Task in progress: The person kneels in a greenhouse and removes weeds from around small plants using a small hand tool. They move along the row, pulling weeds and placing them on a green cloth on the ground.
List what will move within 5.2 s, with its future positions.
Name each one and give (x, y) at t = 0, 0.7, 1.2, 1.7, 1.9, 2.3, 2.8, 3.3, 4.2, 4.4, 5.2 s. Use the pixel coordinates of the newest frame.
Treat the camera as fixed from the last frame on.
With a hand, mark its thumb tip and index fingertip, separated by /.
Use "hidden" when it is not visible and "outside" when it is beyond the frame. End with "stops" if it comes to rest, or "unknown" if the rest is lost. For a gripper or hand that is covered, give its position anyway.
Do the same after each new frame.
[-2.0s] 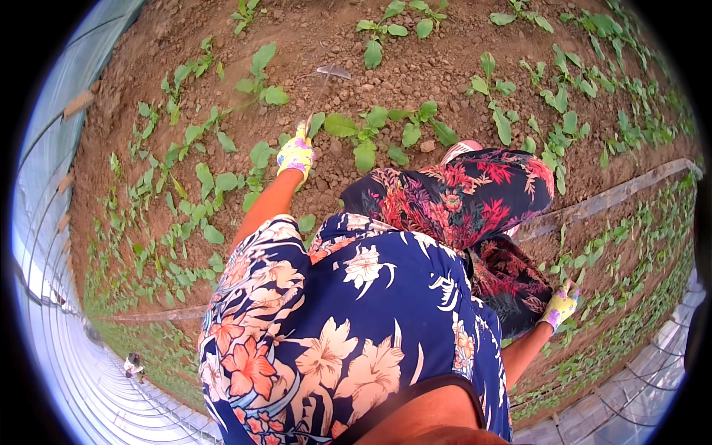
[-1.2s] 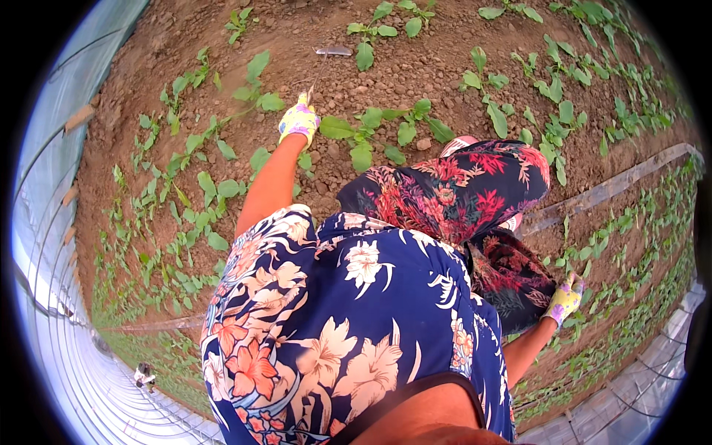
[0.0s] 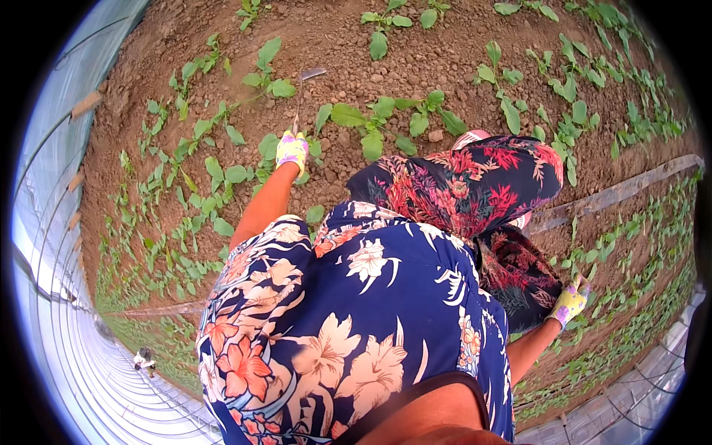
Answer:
small metal hand hoe: (299, 103) (293, 49) (306, 8) (301, 47) (291, 17) (294, 2) (291, 46) (291, 61) (321, 28) (302, 23) (671, 243)
left hand: (300, 134)/(294, 136) (298, 73)/(291, 77) (308, 25)/(299, 22) (302, 74)/(293, 63) (296, 40)/(285, 35) (300, 21)/(292, 23) (291, 75)/(283, 72) (293, 90)/(284, 83) (320, 62)/(317, 59) (333, 56)/(332, 51) (653, 246)/(654, 242)
right hand: (580, 274)/(578, 277) (580, 270)/(576, 276) (576, 263)/(574, 267) (577, 265)/(576, 269) (576, 263)/(575, 268) (574, 259)/(572, 265) (576, 265)/(574, 270) (576, 272)/(575, 275) (592, 278)/(591, 277) (600, 290)/(599, 289) (591, 348)/(588, 345)

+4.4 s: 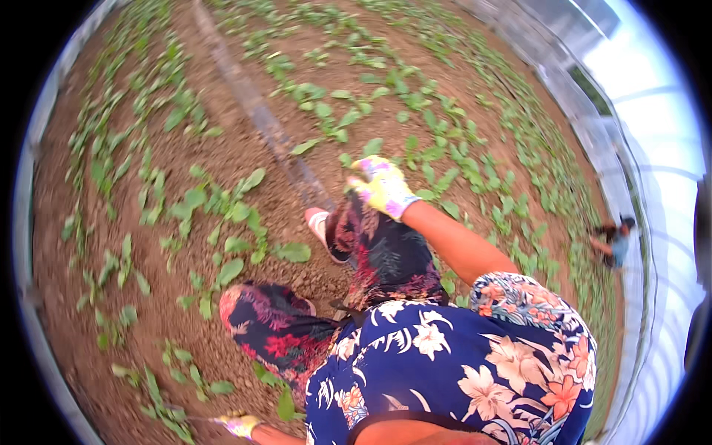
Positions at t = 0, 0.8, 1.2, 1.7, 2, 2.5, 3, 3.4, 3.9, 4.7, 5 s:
small metal hand hoe: (200, 419) (274, 72) (298, 82) (293, 78) (276, 76) (331, 66) (370, 80) (356, 83) (319, 90) (316, 82) (311, 81)
left hand: (217, 404)/(214, 400) (287, 103)/(287, 92) (303, 108)/(302, 104) (296, 102)/(299, 104) (287, 107)/(286, 101) (336, 135)/(326, 116) (355, 144)/(339, 112) (310, 131)/(309, 115) (302, 139)/(312, 124) (301, 125)/(307, 114) (302, 122)/(307, 113)
right hand: (351, 181)/(357, 168) (442, 135)/(442, 133) (449, 134)/(449, 133) (444, 127)/(442, 127) (426, 124)/(424, 126) (361, 134)/(365, 128) (347, 129)/(346, 125) (365, 110)/(363, 118) (328, 106)/(333, 112) (323, 93)/(329, 94) (319, 92)/(324, 94)

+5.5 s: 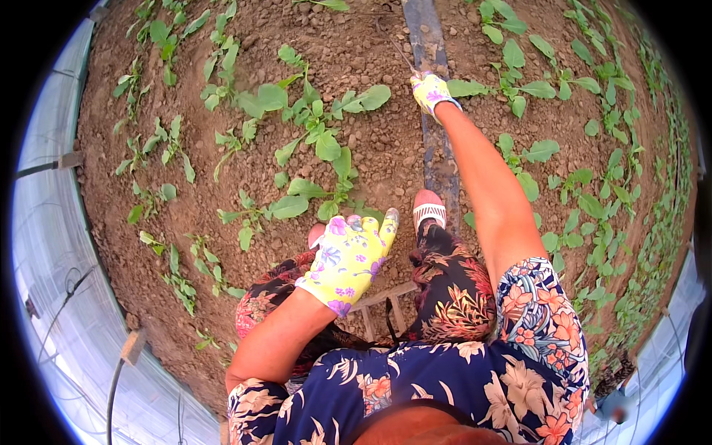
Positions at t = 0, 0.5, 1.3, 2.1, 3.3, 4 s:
small metal hand hoe: (402, 53) (393, 87) (386, 61) (364, 60) (401, 103) (394, 137)
left hand: (370, 244)/(387, 212) (368, 250)/(383, 216) (369, 255)/(386, 221) (357, 273)/(380, 236) (376, 290)/(384, 269) (372, 289)/(389, 259)
right hand: (412, 75)/(421, 74) (412, 118)/(421, 109) (403, 105)/(412, 98) (376, 88)/(386, 86) (422, 150)/(432, 145) (414, 175)/(423, 167)

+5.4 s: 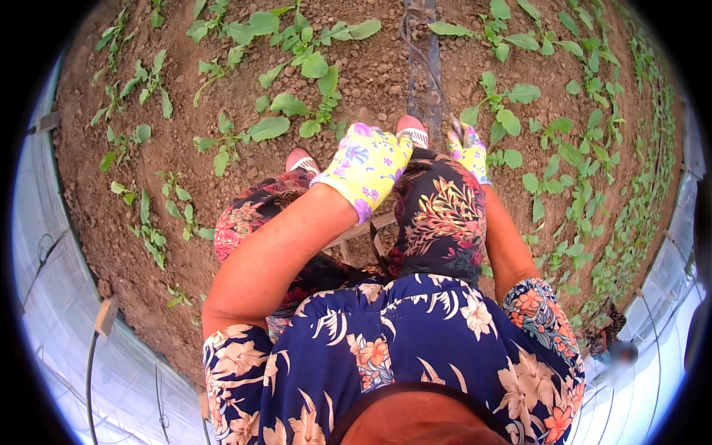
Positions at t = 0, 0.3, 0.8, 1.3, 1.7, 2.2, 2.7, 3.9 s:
small metal hand hoe: (432, 76) (424, 116) (411, 91) (395, 81) (389, 67) (426, 42) (411, 3) outside
left hand: (390, 159)/(394, 147) (389, 162)/(395, 146) (377, 169)/(392, 144) (383, 159)/(397, 137) (386, 154)/(403, 128) (385, 151)/(400, 124) (379, 147)/(398, 118) (377, 135)/(390, 111)
right hand: (449, 134)/(459, 126) (437, 155)/(446, 148) (431, 141)/(439, 134) (424, 132)/(430, 125) (418, 109)/(424, 102) (433, 72)/(441, 73) (411, 30)/(420, 27) (422, 17)/(433, 22)

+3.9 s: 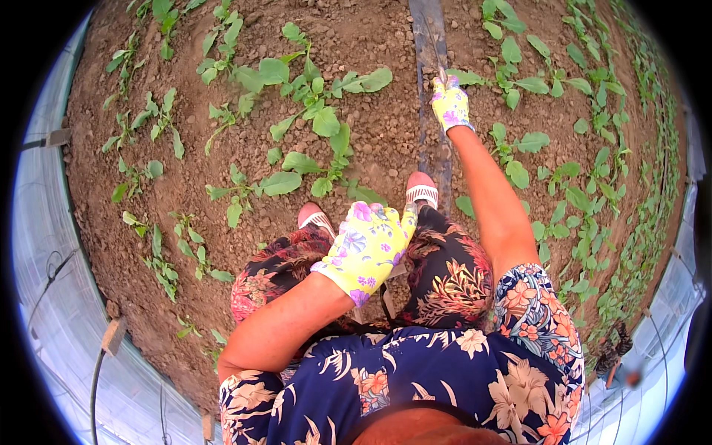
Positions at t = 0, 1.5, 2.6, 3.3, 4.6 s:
small metal hand hoe: (435, 50) (348, 46) (351, 73) (460, 320) outside
left hand: (389, 236)/(402, 210) (361, 237)/(375, 204) (372, 248)/(379, 220) (360, 335)/(361, 322) (297, 366)/(300, 365)
right hand: (434, 79)/(445, 82) (362, 82)/(373, 76) (369, 101)/(381, 97) (386, 374)/(383, 339) outside/(381, 444)

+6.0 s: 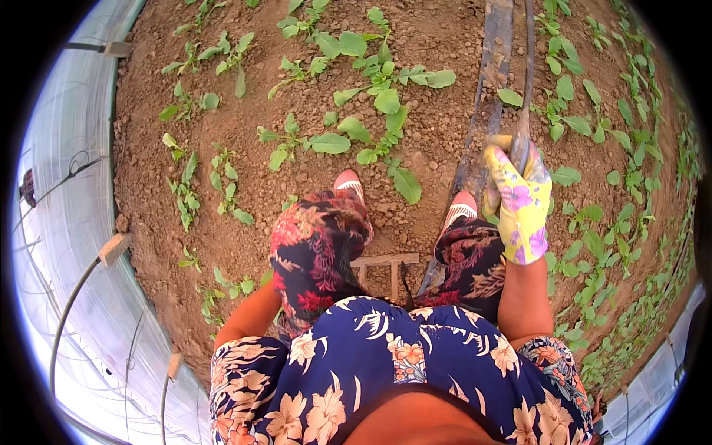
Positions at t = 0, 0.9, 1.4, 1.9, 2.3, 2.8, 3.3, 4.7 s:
small metal hand hoe: (528, 78) (461, 46) outside (495, 13) hidden hidden hidden hidden
wooden folding stool with green cloth seat: (379, 284) (369, 330) (184, 365) (154, 266) (143, 132) outside outside outside
left hand: (326, 252)/(321, 243) (287, 353)/(293, 334) (138, 388)/(144, 375) (96, 285)/(106, 277) (53, 149)/(70, 126) unknown
right hand: (493, 146)/(493, 143) (465, 108)/(482, 115) (644, 260)/(642, 243) (529, 228)/(569, 211) unknown

